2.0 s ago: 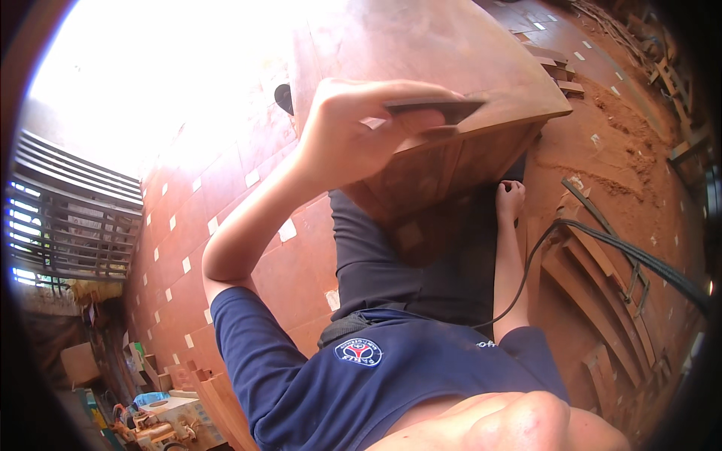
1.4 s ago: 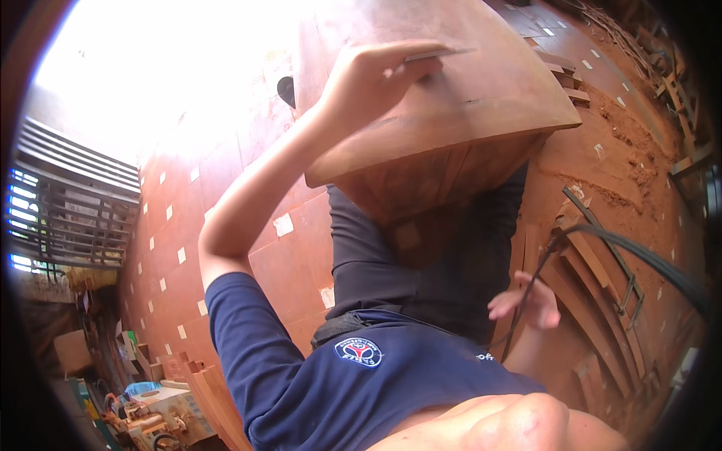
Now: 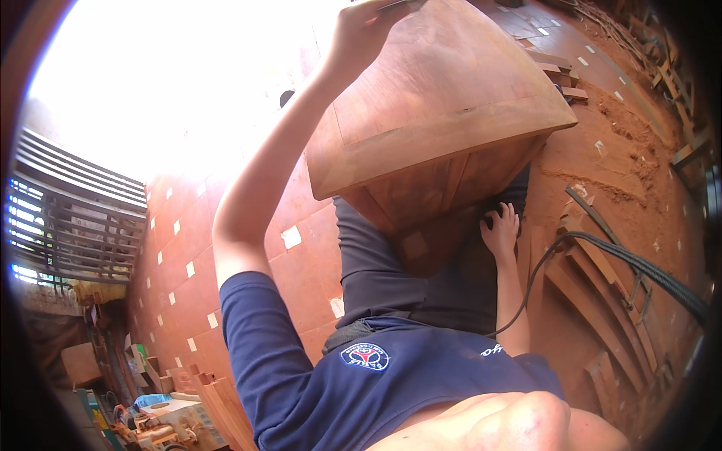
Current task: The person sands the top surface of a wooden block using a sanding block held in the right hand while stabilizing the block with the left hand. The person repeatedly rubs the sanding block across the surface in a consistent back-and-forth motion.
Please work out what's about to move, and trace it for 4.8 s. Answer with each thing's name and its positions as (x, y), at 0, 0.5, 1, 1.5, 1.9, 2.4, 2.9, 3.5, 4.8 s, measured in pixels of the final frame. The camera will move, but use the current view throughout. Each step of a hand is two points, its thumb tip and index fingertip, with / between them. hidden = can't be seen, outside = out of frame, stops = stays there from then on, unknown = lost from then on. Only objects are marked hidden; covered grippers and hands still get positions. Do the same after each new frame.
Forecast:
thin dark rectangular scraper card: (399, 6) (448, 125) (403, 10) (443, 138) (400, 6) (421, 77) (430, 72) (439, 66) (403, 34)
left hand: (407, 15)/(414, 2) (421, 134)/(466, 122) (383, 15)/(387, 3) (425, 127)/(462, 117) (393, 8)/outside (419, 75)/(429, 65) (398, 3)/outside (434, 70)/(439, 53) (375, 35)/(377, 31)

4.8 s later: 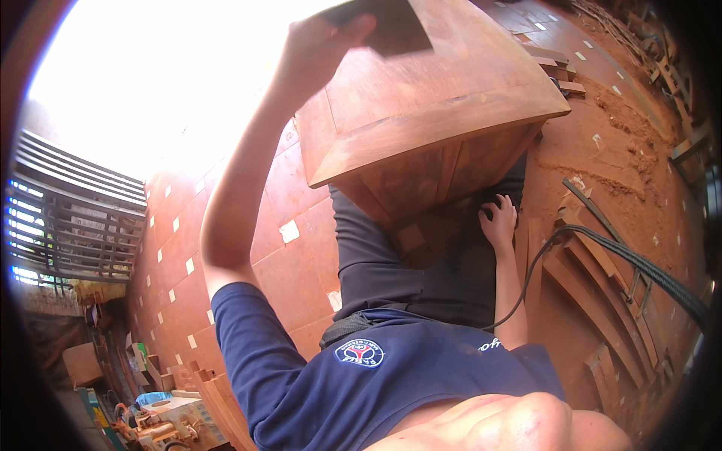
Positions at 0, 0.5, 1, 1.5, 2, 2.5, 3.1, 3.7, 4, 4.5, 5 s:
thin dark rectangular scraper card: (384, 25) (408, 52) (386, 16) (394, 33) (380, 22) (405, 59) outside (412, 105) (394, 10) (424, 74) (373, 3)
left hand: (355, 28)/(358, 24) (390, 57)/(422, 40) (366, 21)/(362, 17) (395, 40)/(397, 27) (364, 31)/(364, 32) (401, 64)/(420, 47) (369, 7)/(367, 5) (412, 110)/(427, 94) (380, 8)/(384, 2) (396, 79)/(432, 64) (357, 6)/(360, 0)

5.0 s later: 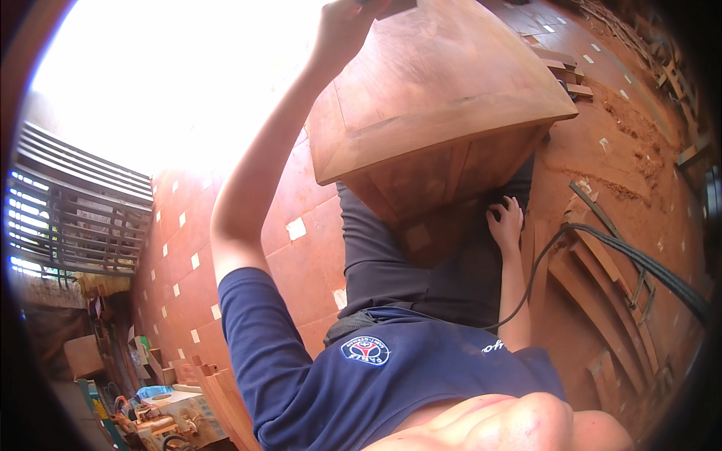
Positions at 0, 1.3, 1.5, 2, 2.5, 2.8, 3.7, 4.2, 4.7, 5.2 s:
thin dark rectangular scraper card: (390, 6) (415, 72) outside (424, 83) outside (395, 26) (386, 2) (430, 126) outside (391, 20)
left hand: (374, 7)/(377, 2) (414, 67)/(409, 72) (390, 5)/(387, 4) (408, 93)/(435, 73) outside (393, 31)/(404, 22) (386, 1)/(385, 2) (404, 122)/(438, 106) (404, 3)/outside (386, 28)/(402, 16)

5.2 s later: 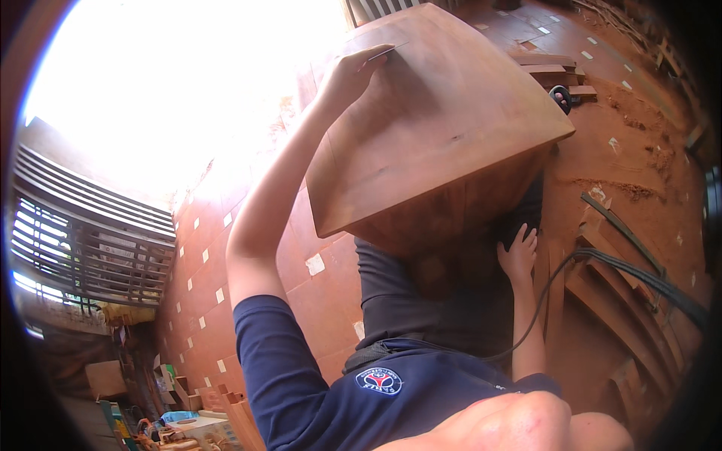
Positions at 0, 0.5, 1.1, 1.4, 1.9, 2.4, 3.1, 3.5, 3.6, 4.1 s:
thin dark rectangular scraper card: (381, 54) (406, 113) (397, 76) (391, 84) (405, 64) (386, 180) (392, 71) (387, 68) (388, 87) (462, 114)
left hand: (377, 63)/(391, 49) (393, 114)/(391, 112) (393, 86)/(392, 74) (371, 78)/(377, 84) (390, 70)/(402, 56) (381, 177)/(398, 162) (382, 135)/(364, 97) (375, 146)/(339, 120) (370, 144)/(335, 123) (369, 140)/(329, 121)
right hand: (499, 243)/(526, 223) (500, 245)/(527, 224) (501, 244)/(528, 224) (502, 243)/(529, 224) (501, 243)/(527, 223) (528, 217)/(532, 213) (389, 72)/(377, 67) (404, 69)/(374, 66) (417, 80)/(377, 80) (468, 115)/(447, 101)

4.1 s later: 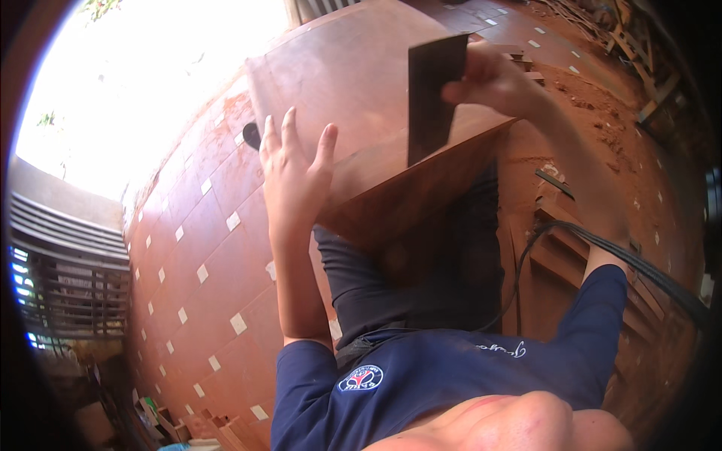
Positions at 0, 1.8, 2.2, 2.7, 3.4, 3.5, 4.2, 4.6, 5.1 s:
thin dark rectangular scraper card: (434, 96) (403, 120) (414, 57) (348, 5) (476, 93) (476, 87) (392, 74) (441, 56) (376, 28)
left hand: (335, 128)/(290, 113) (335, 142)/(303, 123) (337, 136)/(307, 116) (342, 140)/(311, 121) (344, 137)/(312, 115) (346, 135)/(314, 113) (346, 134)/(309, 115) stops
right hand: (439, 97)/(419, 84) (417, 112)/(383, 110) (410, 41)/(402, 48) (346, 10)/(347, 8) (472, 95)/(445, 83) (479, 82)/(454, 66) (402, 77)/(377, 69) (447, 48)/(436, 43) (376, 21)/(374, 21)

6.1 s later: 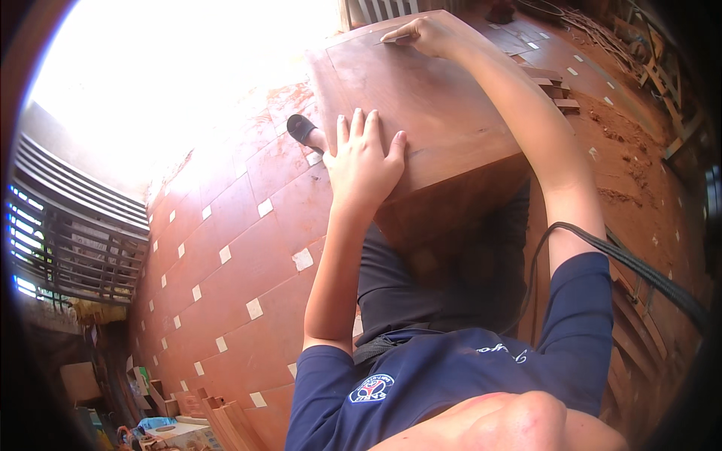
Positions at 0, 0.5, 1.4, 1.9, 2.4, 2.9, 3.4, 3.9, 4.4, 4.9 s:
thin dark rectangular scraper card: (397, 39) (511, 146) (411, 49) (543, 118) (426, 57) (530, 98) (410, 46) (506, 139) (406, 50) (491, 137)
right hand: (412, 36)/(396, 32) (517, 154)/(499, 146) (414, 48)/(392, 45) (541, 119)/(521, 116) (442, 49)/(424, 49) (534, 97)/(525, 93) (415, 48)/(409, 42) (513, 141)/(494, 133) (414, 53)/(402, 48) (500, 142)/(480, 131)

